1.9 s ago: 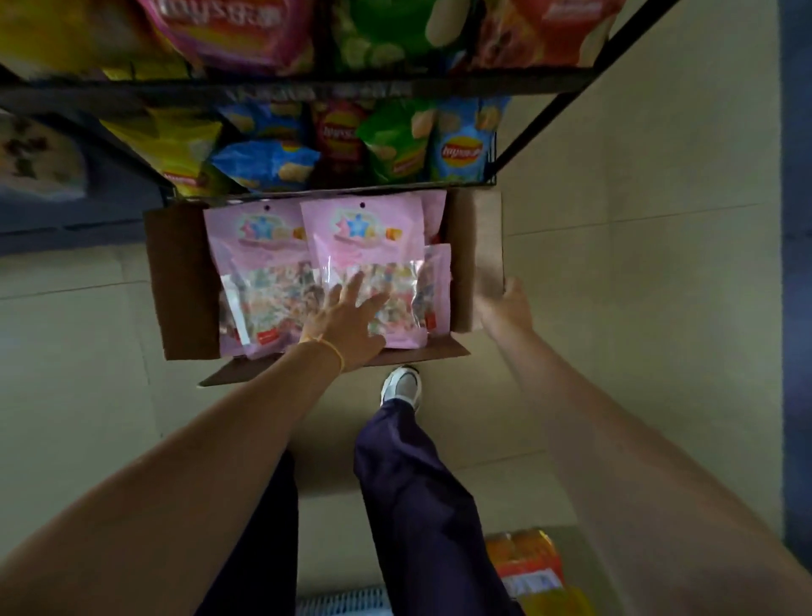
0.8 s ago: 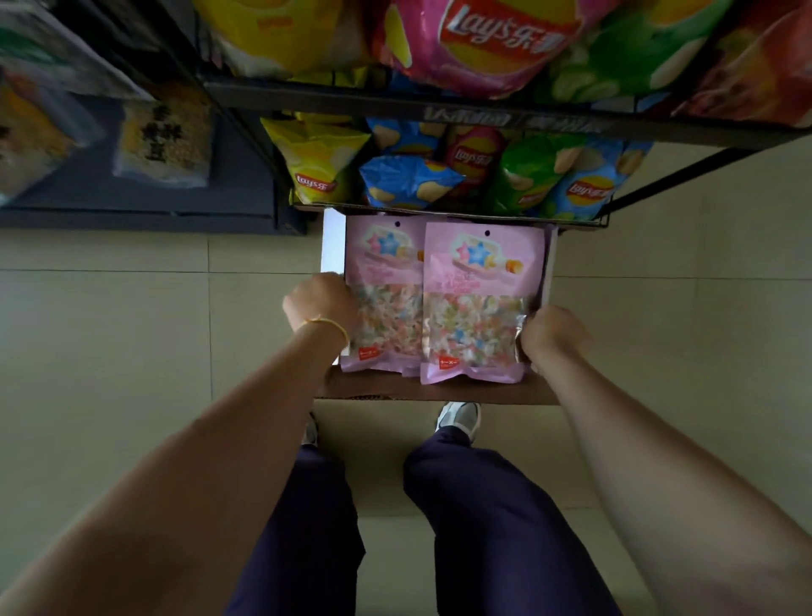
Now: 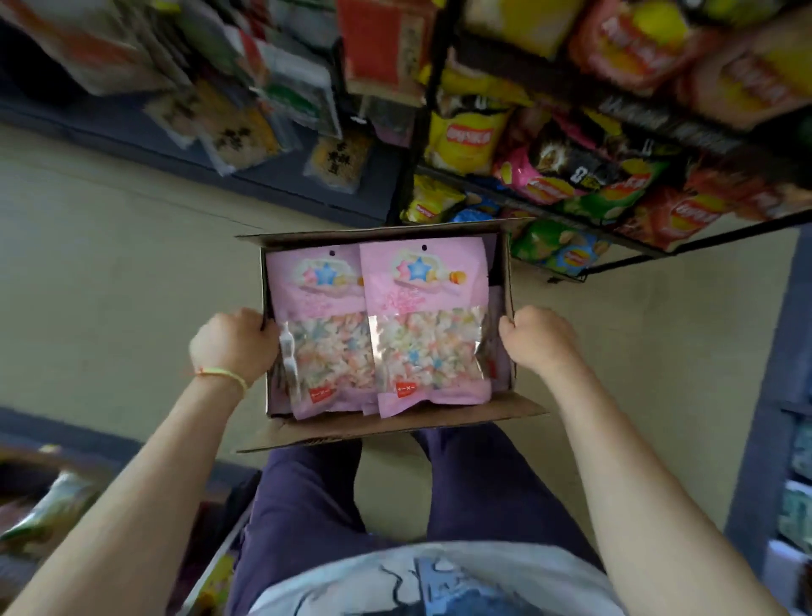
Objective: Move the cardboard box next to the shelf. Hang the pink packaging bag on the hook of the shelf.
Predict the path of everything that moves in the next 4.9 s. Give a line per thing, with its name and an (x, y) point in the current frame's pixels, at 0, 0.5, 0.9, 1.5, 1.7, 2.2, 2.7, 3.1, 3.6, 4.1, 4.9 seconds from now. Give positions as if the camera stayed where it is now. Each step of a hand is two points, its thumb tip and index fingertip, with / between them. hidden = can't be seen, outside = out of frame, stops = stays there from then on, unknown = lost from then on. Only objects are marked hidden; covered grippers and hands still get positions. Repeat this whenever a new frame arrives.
open cardboard box: (387, 333) (27, 307) outside outside outside outside outside hidden hidden hidden hidden
left hand: (261, 321)/(251, 338) outside outside outside outside outside unknown
right hand: (510, 312)/(519, 330) (174, 223)/(205, 255) outside outside outside outside unknown

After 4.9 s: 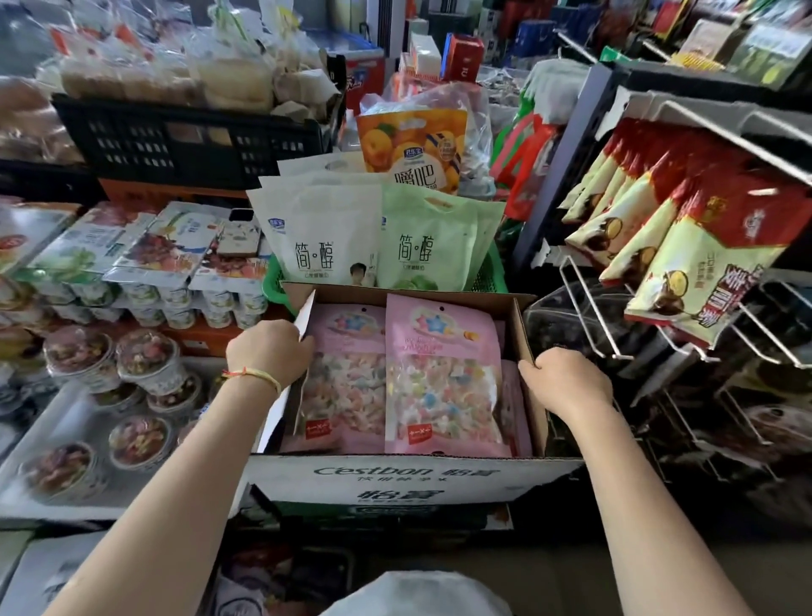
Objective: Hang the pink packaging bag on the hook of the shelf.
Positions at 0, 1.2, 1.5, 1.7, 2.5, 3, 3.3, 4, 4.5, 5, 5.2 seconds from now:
open cardboard box: (409, 396) (380, 396) stops
pink candy bag: (444, 377) (535, 300) (696, 344) outside outside outside outside outside outside outside outside
left hand: (307, 332)/(290, 352) (561, 266)/(546, 295) outside outside outside outside outside outside outside outside outside
right hand: (532, 357)/(549, 386) (681, 324)/(632, 302) outside outside outside outside outside outside outside outside outside

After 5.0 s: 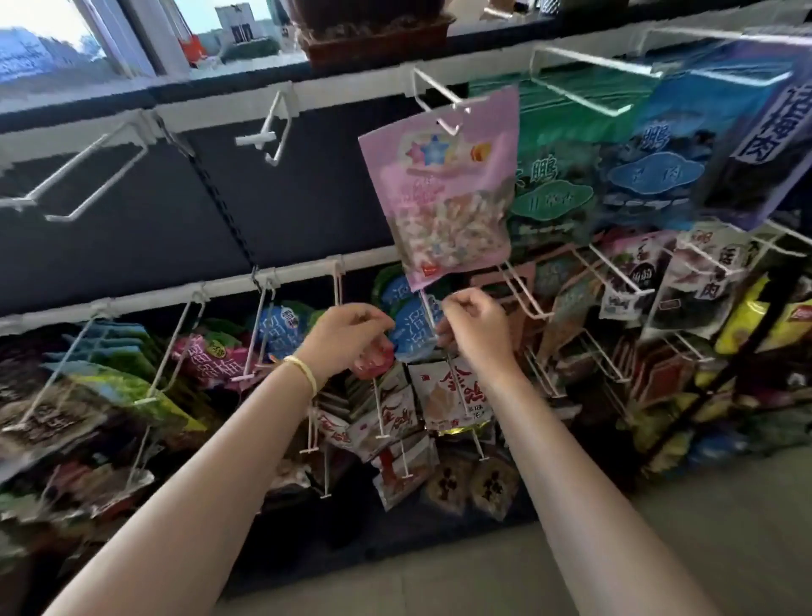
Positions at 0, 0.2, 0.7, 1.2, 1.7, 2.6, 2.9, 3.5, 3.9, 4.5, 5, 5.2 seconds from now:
pink candy bag: outside outside outside outside outside outside outside outside outside (90, 464) (359, 304) (438, 268)
left hand: (381, 323)/(389, 332) (329, 386)/(338, 401) outside outside outside outside outside outside outside outside (289, 274)/(298, 233) (377, 240)/(379, 186)
right hand: (447, 307)/(443, 314) (377, 369)/(372, 386) outside outside outside outside outside outside outside (39, 438)/(58, 438) (371, 250)/(364, 261) (430, 198)/(453, 198)

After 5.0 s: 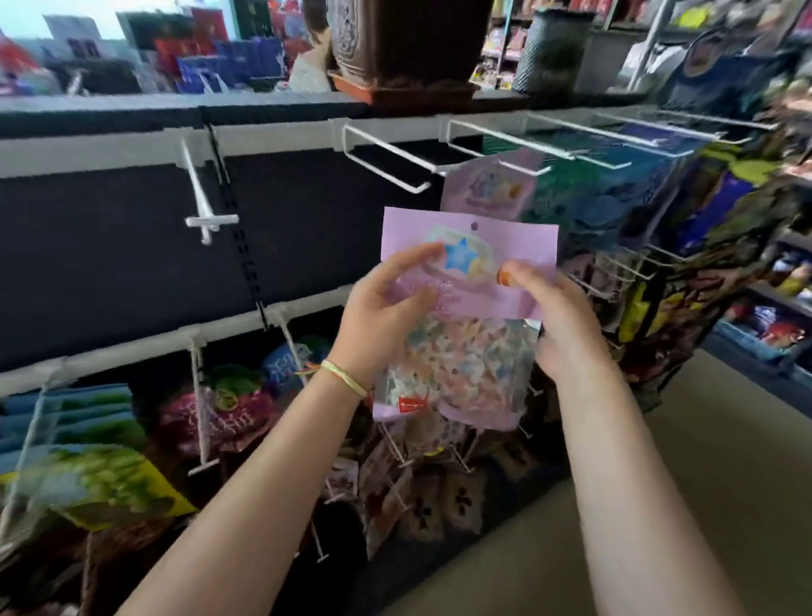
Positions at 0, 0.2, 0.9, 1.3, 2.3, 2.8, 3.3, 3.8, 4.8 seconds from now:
pink candy bag: (462, 318) (521, 278) (528, 254) (515, 242) hidden hidden hidden hidden hidden
left hand: (429, 292)/(435, 254) (496, 258)/(498, 213) (509, 238)/(511, 198) (494, 236)/(490, 194) outside unknown
right hand: (503, 265)/(502, 274) (545, 222)/(536, 224) (548, 193)/(552, 198) (546, 205)/(549, 209) outside unknown

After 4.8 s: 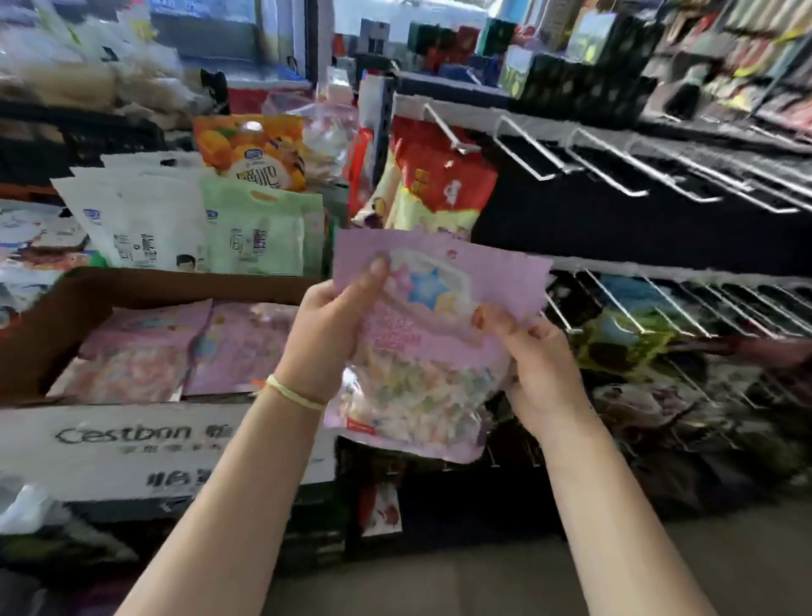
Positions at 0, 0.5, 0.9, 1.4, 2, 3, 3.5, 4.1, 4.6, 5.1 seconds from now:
pink candy bag: (429, 343) outside outside outside outside outside outside stops
left hand: (394, 256)/(404, 284) outside outside outside outside outside outside (645, 489)/(657, 486) (381, 393)/(387, 394) (204, 333)/(196, 346)
right hand: (482, 311)/(471, 318) outside outside outside outside outside outside (672, 445)/(684, 454) (426, 353)/(422, 354) (279, 312)/(272, 310)

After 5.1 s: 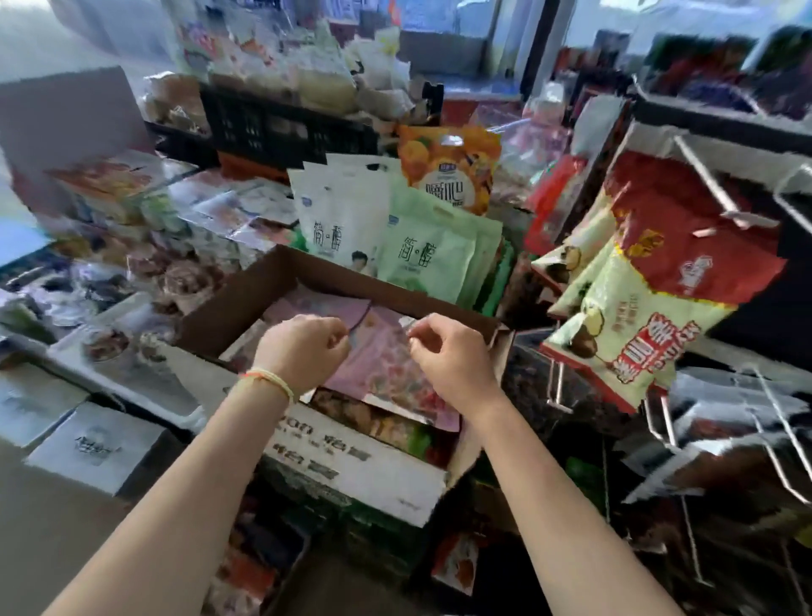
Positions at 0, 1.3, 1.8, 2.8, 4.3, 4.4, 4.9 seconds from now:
pink candy bag: (391, 368) (334, 261) (476, 411) outside outside outside outside
left hand: (345, 335)/(335, 345) (344, 264)/(356, 252) (452, 324)/(471, 335) outside outside outside outside
right hand: (416, 339)/(410, 335) (318, 306)/(337, 273) (535, 391)/(524, 380) outside unknown

